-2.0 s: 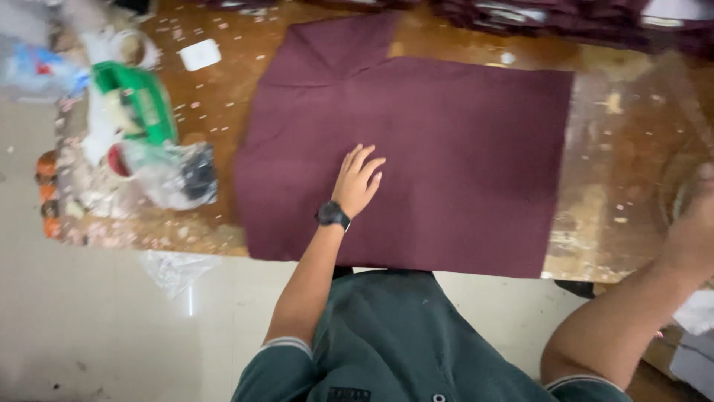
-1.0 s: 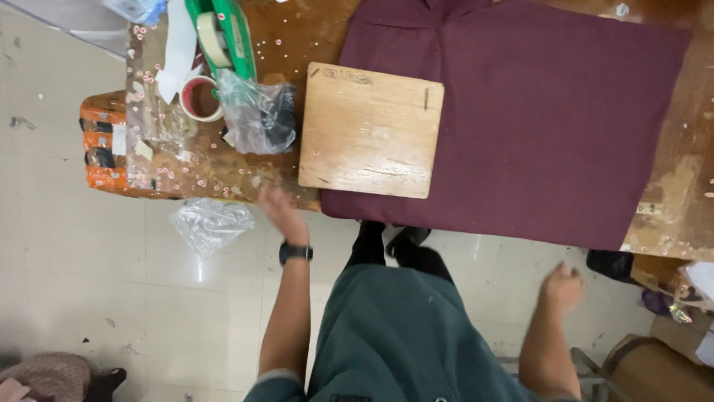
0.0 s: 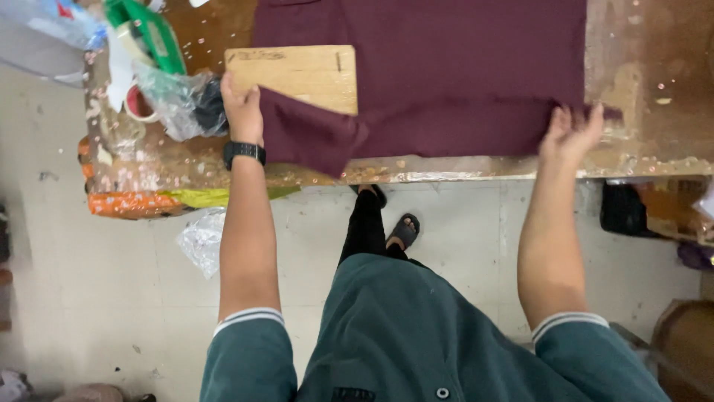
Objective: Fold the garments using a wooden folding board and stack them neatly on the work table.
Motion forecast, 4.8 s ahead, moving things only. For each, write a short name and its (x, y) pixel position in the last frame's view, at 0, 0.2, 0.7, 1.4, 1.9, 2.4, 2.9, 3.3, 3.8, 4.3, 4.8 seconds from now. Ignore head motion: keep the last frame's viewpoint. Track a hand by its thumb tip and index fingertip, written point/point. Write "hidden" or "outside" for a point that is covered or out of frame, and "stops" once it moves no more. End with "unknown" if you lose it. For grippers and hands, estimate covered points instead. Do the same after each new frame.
maroon shirt: (430, 73) (430, 61) (412, 46) (417, 39) (414, 35) (414, 70) (414, 72) (415, 84) (397, 109) (379, 103) (367, 107)
left hand: (256, 89)/(231, 74) (300, 94)/(287, 77) (334, 73)/(331, 63) outside outside/(269, 10) (282, 83)/(263, 73) (317, 86)/(306, 63) (392, 96)/(379, 86) (560, 149)/(559, 135) (458, 149)/(454, 148) (484, 151)/(457, 131)
right hand: (586, 112)/(590, 109) (512, 119)/(525, 107) (365, 50)/(367, 36) outside outside (481, 63)/(487, 49) (374, 90)/(372, 70) (608, 44)/(626, 36) (570, 43)/(579, 29) (479, 48)/(465, 38) (499, 89)/(479, 85)

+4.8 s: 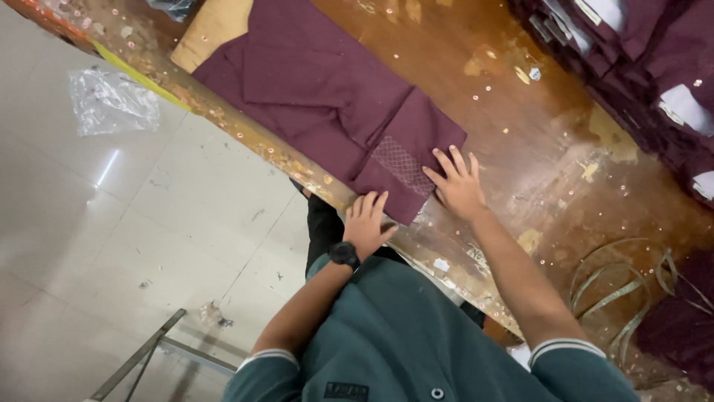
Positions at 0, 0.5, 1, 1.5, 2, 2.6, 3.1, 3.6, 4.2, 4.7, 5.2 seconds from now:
maroon shirt: (335, 112) (278, 61) (264, 56) (258, 20) (294, 83) (301, 86) (306, 82) (294, 83) (375, 142) outside outside
wooden folding board: (214, 30) (214, 30) (223, 14) (294, 63) (337, 156) (344, 160) (404, 212) (482, 94) stops
left hand: (394, 224)/(385, 193) (268, 92)/(276, 108) (205, 79)/(200, 86) (203, 109)/(198, 100) (270, 158)/(265, 153) (261, 143)/(256, 143) (260, 132)/(260, 136) (239, 123)/(239, 126) (335, 126)/(337, 111) outside outside
right hand: (439, 186)/(427, 171) (286, 49)/(296, 42) outside outside (374, 98)/(370, 86) (377, 151)/(375, 155) (429, 261)/(430, 262) (371, 96)/(387, 88) (396, 167)/(403, 151) outside (608, 66)/(642, 49)

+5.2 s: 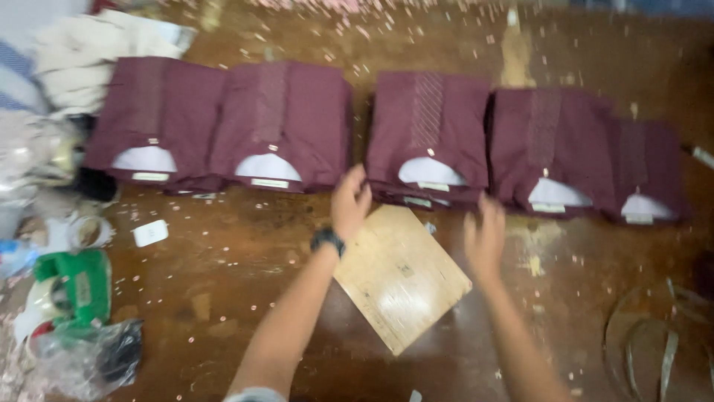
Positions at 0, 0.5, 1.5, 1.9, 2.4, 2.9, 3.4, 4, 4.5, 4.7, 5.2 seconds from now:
maroon shirt: hidden hidden outside outside outside outside outside outside (282, 349) (275, 337) (334, 319)
left hand: (366, 191)/(362, 171) outside outside outside outside outside outside outside outside (178, 388)/(169, 369) (233, 319)/(221, 298)
right hand: (466, 222)/(478, 201) outside/(340, 401) outside outside outside outside outside outside (257, 338)/(246, 316) (326, 354)/(330, 332) (448, 307)/(465, 295)

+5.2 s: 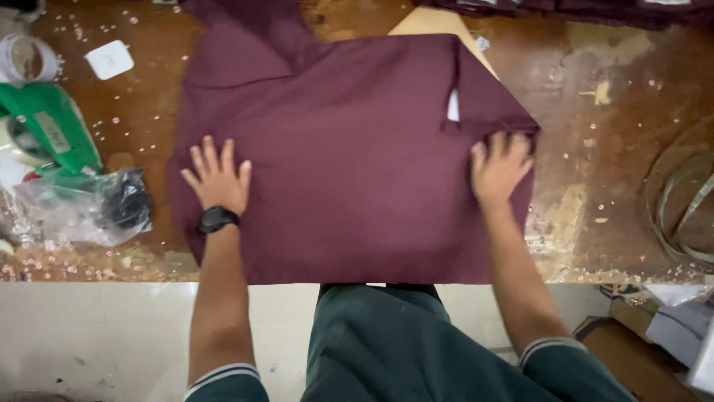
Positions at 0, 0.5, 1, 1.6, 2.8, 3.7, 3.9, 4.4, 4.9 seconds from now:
wooden folding board: (441, 28) (441, 28) (441, 28) (441, 28) (441, 28) (441, 28) (441, 28) (580, 150) (574, 182)
left hand: (247, 164)/(229, 142) (348, 163)/(341, 140) (385, 169)/(380, 146) (396, 172)/(391, 149) (494, 142)/(497, 121) (420, 168)/(408, 145) (414, 171)/(405, 148) (386, 179)/(380, 162) (182, 220)/(175, 217)
right hand: (483, 146)/(505, 131) (561, 93)/(579, 89) (584, 96)/(592, 95) (594, 78)/(628, 70) (638, 76)/(632, 70) (496, 112)/(526, 107) (491, 105)/(514, 92) (584, 176)/(600, 182) (632, 177)/(638, 161)

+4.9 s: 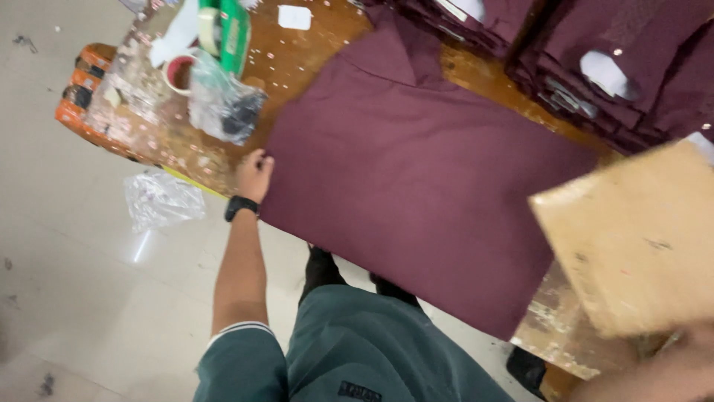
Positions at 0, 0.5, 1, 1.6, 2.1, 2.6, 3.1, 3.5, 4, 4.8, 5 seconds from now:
maroon shirt: (418, 184) (438, 192) (438, 192) (438, 192) (426, 219) (445, 171) (441, 172) (434, 181) (428, 184) (416, 204) (416, 201)
wooden folding board: (636, 240) (338, 166) (326, 154) (325, 140) stops
left hand: (270, 159)/(263, 156) (245, 153)/(249, 148) (268, 149)/(269, 138) (285, 210)/(283, 203) (257, 262)/(256, 255) (306, 117)/(303, 108) (359, 191)/(370, 175) (376, 78)/(370, 60) (336, 111)/(316, 111) (389, 206)/(393, 187) (395, 199)/(397, 186)
right hand: (695, 236)/(697, 231) (405, 148)/(406, 145) (394, 257)/(406, 246) (464, 328)/(473, 331) (457, 341)/(456, 325) (522, 273)/(549, 294) (438, 237)/(448, 221) (564, 185)/(578, 175) (557, 212)/(559, 203) (458, 239)/(479, 223) (481, 228)/(498, 214)

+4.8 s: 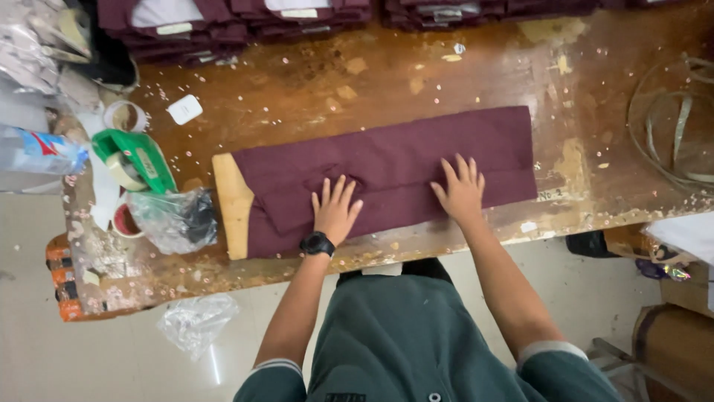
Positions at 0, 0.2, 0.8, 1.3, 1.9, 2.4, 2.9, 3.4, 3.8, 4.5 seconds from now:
maroon shirt: (385, 181) (386, 178) (368, 177) (346, 182) (312, 185) (291, 202) (272, 191) (297, 198) (296, 197) (307, 192)
wooden folding board: (233, 205) (233, 205) (233, 205) (233, 205) (233, 205) (233, 205) (224, 184) (358, 223) (360, 225) (411, 213)
left hand: (360, 202)/(354, 184) (362, 192)/(356, 180) (523, 204)/(520, 185) (423, 215)/(416, 214) (375, 217)/(378, 221) (268, 252)/(273, 248) (231, 269)/(235, 273) (320, 273)/(311, 267) (316, 263)/(311, 264) (312, 256)/(314, 256)
right hand: (436, 186)/(444, 161) (449, 163)/(454, 142) (510, 110)/(517, 98) (425, 143)/(414, 135) (339, 177)/(346, 171) (212, 191)/(202, 185) (260, 144)/(259, 134) (354, 162)/(343, 158) (358, 172)/(350, 156) (448, 233)/(445, 235)

